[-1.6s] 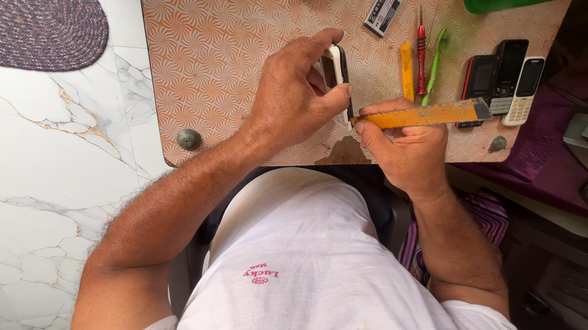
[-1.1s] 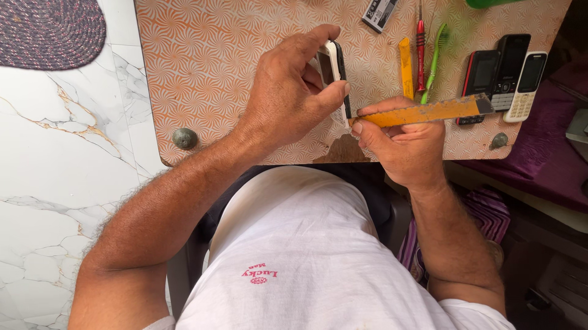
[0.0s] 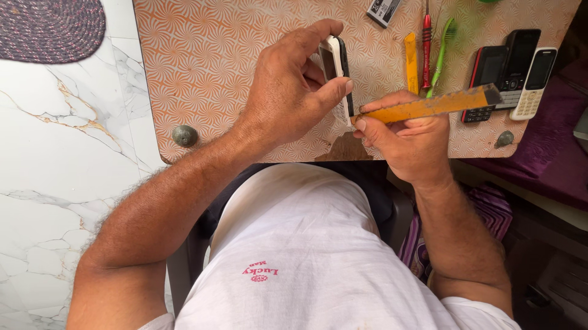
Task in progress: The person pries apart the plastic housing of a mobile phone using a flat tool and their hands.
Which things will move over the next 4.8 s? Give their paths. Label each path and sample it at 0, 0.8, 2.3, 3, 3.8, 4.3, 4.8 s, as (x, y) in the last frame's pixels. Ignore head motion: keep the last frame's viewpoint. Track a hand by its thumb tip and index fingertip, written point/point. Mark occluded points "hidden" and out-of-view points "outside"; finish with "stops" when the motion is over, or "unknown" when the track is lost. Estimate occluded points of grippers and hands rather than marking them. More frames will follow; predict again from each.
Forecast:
white and black partly opened phone: (341, 80) (338, 84) (355, 79) (370, 89) (365, 81) (349, 75) (348, 70)
long yellow flat blade: (426, 107) (396, 138) (380, 75) stops
left hand: (346, 83)/(336, 25) (342, 86)/(332, 21) (358, 104)/(363, 34) (355, 127)/(386, 88) (354, 137)/(354, 36) (354, 87)/(349, 46) (356, 89)/outside
right hand: (362, 122)/(368, 110) (356, 125)/(362, 119) (350, 126)/(360, 58) (360, 132)/(369, 42) (348, 136)/(382, 32) (329, 148)/(382, 36) (341, 121)/(365, 43)

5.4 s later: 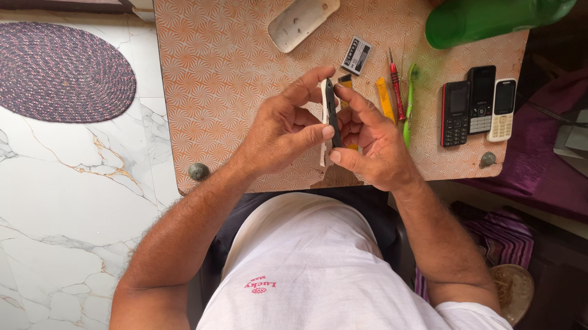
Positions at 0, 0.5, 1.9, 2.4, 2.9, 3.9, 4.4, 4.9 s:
white and black partly opened phone: (329, 119) (316, 100) (326, 111) stops
long yellow flat blade: (348, 116) (351, 115) (392, 120) (393, 114) (390, 111) (377, 130) (376, 123) (378, 120)
left hand: (333, 132)/(329, 69) (320, 111)/(300, 51) (323, 125)/(324, 63) (326, 129)/(326, 65) (333, 132)/(326, 66) (335, 131)/(328, 68) (336, 131)/(328, 68) (331, 126)/(325, 70)
right hand: (335, 156)/(338, 91) (351, 142)/(357, 109) (356, 115)/(357, 105) (355, 113)/(357, 101) (355, 109)/(356, 98) (348, 118)/(356, 106) (347, 111)/(353, 101) (345, 115)/(351, 106)

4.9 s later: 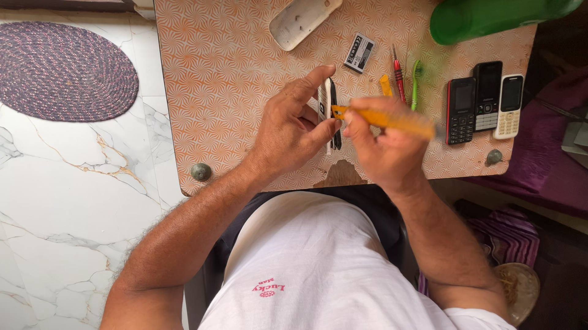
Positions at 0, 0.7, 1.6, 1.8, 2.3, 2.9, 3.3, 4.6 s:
long yellow flat blade: (383, 119) (418, 108) (385, 116) (380, 127) (375, 136) (380, 131) (396, 118) (400, 129)
left hand: (336, 124)/(329, 68) (332, 126)/(329, 67) (337, 131)/(328, 72) (337, 131)/(329, 74) (336, 128)/(330, 76) (331, 128)/(332, 78) (334, 128)/(330, 82) (339, 136)/(338, 79)
right hand: (350, 113)/(355, 105) (377, 110)/(380, 102) (348, 108)/(352, 101) (344, 112)/(351, 106) (343, 116)/(347, 111) (348, 116)/(352, 110) (352, 115)/(357, 109) (356, 121)/(363, 110)

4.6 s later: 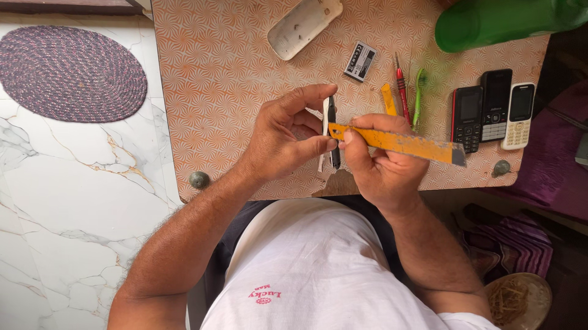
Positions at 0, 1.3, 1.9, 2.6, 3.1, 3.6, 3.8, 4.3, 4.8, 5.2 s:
long yellow flat blade: (397, 143) (397, 131) (380, 144) (376, 150) (397, 134) (398, 126) (398, 123) (403, 121) (407, 109) (406, 108)
left hand: (336, 147)/(336, 89) (342, 139)/(330, 83) (342, 136)/(332, 83) (341, 135)/(333, 85) (335, 136)/(330, 82) (338, 135)/(334, 79) (339, 136)/(334, 77) (330, 147)/(335, 76) (325, 153)/(340, 82) (323, 159)/(341, 88)
right hand: (352, 133)/(359, 122) (349, 123)/(360, 111) (342, 124)/(352, 117) (341, 125)/(347, 119) (349, 121)/(361, 111) (350, 117)/(360, 109) (350, 116)/(360, 106) (353, 119)/(363, 109) (358, 114)/(365, 103) (359, 114)/(368, 104)

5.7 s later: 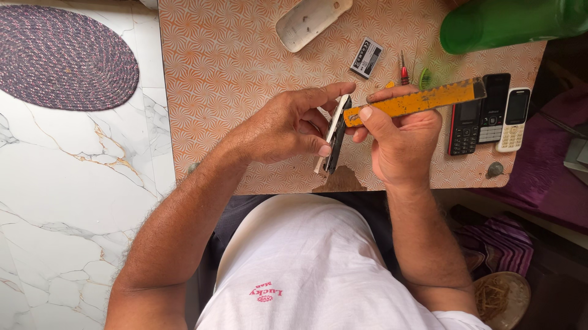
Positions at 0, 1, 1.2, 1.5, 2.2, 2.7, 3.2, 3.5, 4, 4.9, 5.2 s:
white and black partly opened phone: (335, 133) (335, 132) (335, 132) (335, 130) (334, 131) (332, 130) (332, 130) (330, 131) (331, 131) (332, 114) (331, 114)
long yellow flat blade: (415, 103) (406, 112) (406, 112) (404, 119) (402, 123) (391, 131) (393, 134) (393, 132) (389, 134) (376, 178) (397, 167)
left hand: (329, 155)/(352, 85) (327, 152)/(349, 82) (328, 152)/(350, 80) (330, 154)/(347, 80) (335, 135)/(347, 82) (333, 135)/(346, 80) (333, 131)/(348, 82) (329, 134)/(346, 84) (331, 133)/(346, 82) (334, 112)/(327, 65) (334, 110)/(326, 67)
right hand: (367, 110)/(374, 98) (358, 124)/(364, 112) (360, 125)/(365, 113) (360, 132)/(365, 119) (354, 137)/(359, 124) (343, 152)/(350, 142) (354, 148)/(355, 138) (352, 147)/(354, 137) (345, 147)/(348, 139) (349, 154)/(360, 148) (357, 149)/(367, 141)

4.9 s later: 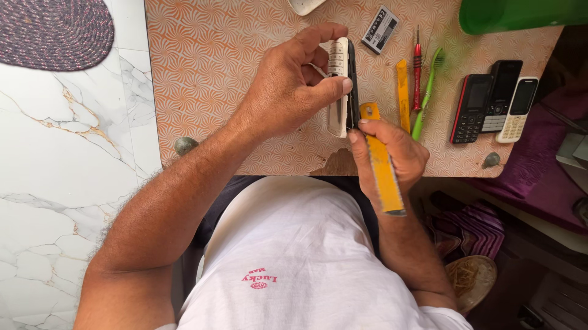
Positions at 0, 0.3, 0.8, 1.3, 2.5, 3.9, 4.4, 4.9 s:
white and black partly opened phone: (342, 87) (341, 87) (335, 96) (337, 97) (339, 103) (330, 102) (359, 79) (353, 91)
long yellow flat blade: (382, 160) (404, 150) (406, 169) (387, 162) (405, 136) (375, 146) (381, 122) (392, 103)
left hand: (345, 85)/(341, 29) (345, 82)/(340, 32) (329, 91)/(352, 40) (338, 97)/(356, 41) (340, 103)/(359, 47) (331, 78)/(349, 63) (339, 61)/(346, 95) (355, 114)/(358, 58)
right hand: (355, 133)/(368, 127) (363, 128)/(374, 119) (368, 147)/(375, 133) (349, 144)/(366, 131) (367, 116)/(390, 101) (324, 127)/(363, 122) (345, 105)/(394, 74) (357, 92)/(371, 69)

